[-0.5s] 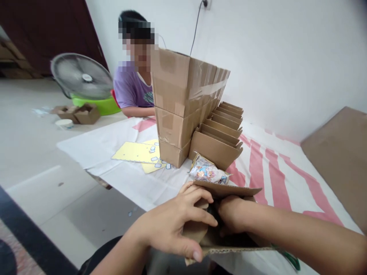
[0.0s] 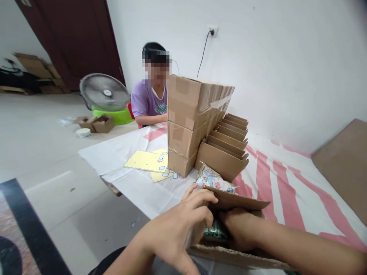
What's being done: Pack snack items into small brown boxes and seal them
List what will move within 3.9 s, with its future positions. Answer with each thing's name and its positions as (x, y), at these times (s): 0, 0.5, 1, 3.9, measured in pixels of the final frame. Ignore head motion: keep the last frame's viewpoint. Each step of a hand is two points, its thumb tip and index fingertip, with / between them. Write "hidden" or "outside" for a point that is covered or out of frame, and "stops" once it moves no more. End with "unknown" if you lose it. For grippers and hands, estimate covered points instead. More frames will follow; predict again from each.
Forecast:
small brown cardboard box: (229, 233) (228, 224) (230, 212) hidden
green drink carton: (214, 231) (227, 202) (248, 166) hidden
left hand: outside/(212, 232) (190, 219)/(198, 221) (209, 203)/(214, 176) unknown
right hand: (229, 245)/(219, 223) (242, 212)/(230, 197) (266, 173)/(254, 161) unknown

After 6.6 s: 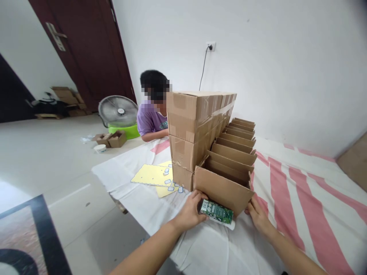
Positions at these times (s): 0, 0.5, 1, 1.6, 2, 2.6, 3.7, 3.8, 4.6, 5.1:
small brown cardboard box: hidden hidden hidden (125, 149) (125, 149) (148, 207) (256, 273) outside outside outside
green utility knife: hidden hidden hidden hidden hidden hidden outside outside (280, 256) outside
left hand: (206, 217)/(208, 201) (207, 215)/(206, 196) (167, 191)/(162, 186) (163, 182)/(161, 176) (186, 196)/(189, 195) (145, 185)/(147, 172) (224, 250)/(225, 219) (221, 245)/(224, 216) stops

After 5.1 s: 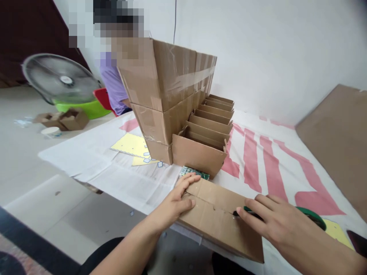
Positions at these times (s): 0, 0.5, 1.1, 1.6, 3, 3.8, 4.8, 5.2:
small brown cardboard box: (219, 218) (219, 217) (219, 215) (218, 214) (219, 217) (219, 230) (221, 228) (222, 218)
green utility knife: (281, 215) (297, 220) (265, 216) (283, 221) (283, 221) (283, 221) hidden hidden
left hand: (194, 203)/(200, 179) (195, 201)/(200, 178) (194, 200)/(200, 178) (195, 198)/(201, 178) (187, 184)/(189, 175) (185, 250)/(207, 240) (189, 232)/(207, 238) (195, 237)/(206, 237)
right hand: (263, 221)/(241, 212) (277, 221)/(252, 218) (266, 215)/(254, 211) (249, 221)/(244, 221) (277, 246)/(269, 228) outside/(245, 240) unknown

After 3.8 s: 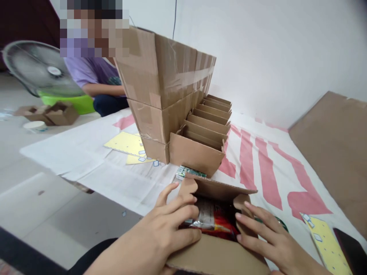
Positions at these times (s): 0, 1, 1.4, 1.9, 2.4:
small brown cardboard box: (217, 229) (218, 227) (220, 217) (212, 202) (237, 235)
red snack bag: (213, 220) (210, 220) (209, 221) (210, 216) (245, 190)
left hand: (182, 250)/(204, 240) (186, 232)/(204, 238) (192, 237)/(203, 237) (187, 233)/(188, 225) outside/(176, 234)

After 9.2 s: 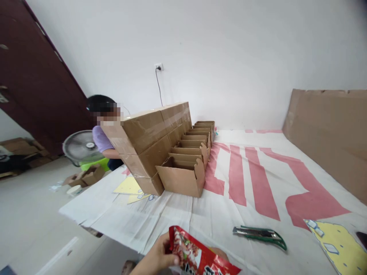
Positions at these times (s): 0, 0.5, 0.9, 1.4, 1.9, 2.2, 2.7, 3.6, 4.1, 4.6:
red snack bag: (200, 256) (181, 199) (181, 198) (178, 195) (179, 194) (179, 193) stops
left hand: (177, 264)/(186, 240) (167, 202)/(156, 193) (183, 212)/(184, 196) (181, 209)/(180, 193) (182, 208)/(181, 192) (168, 206)/(166, 193) (153, 198)/(149, 196) unknown

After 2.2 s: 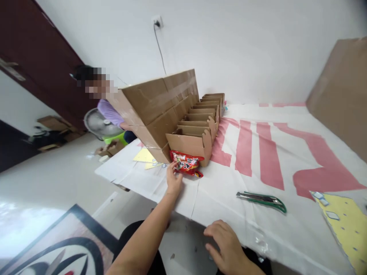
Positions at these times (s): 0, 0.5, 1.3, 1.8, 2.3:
left hand: (177, 173)/(176, 162) (164, 167)/(161, 165) unknown

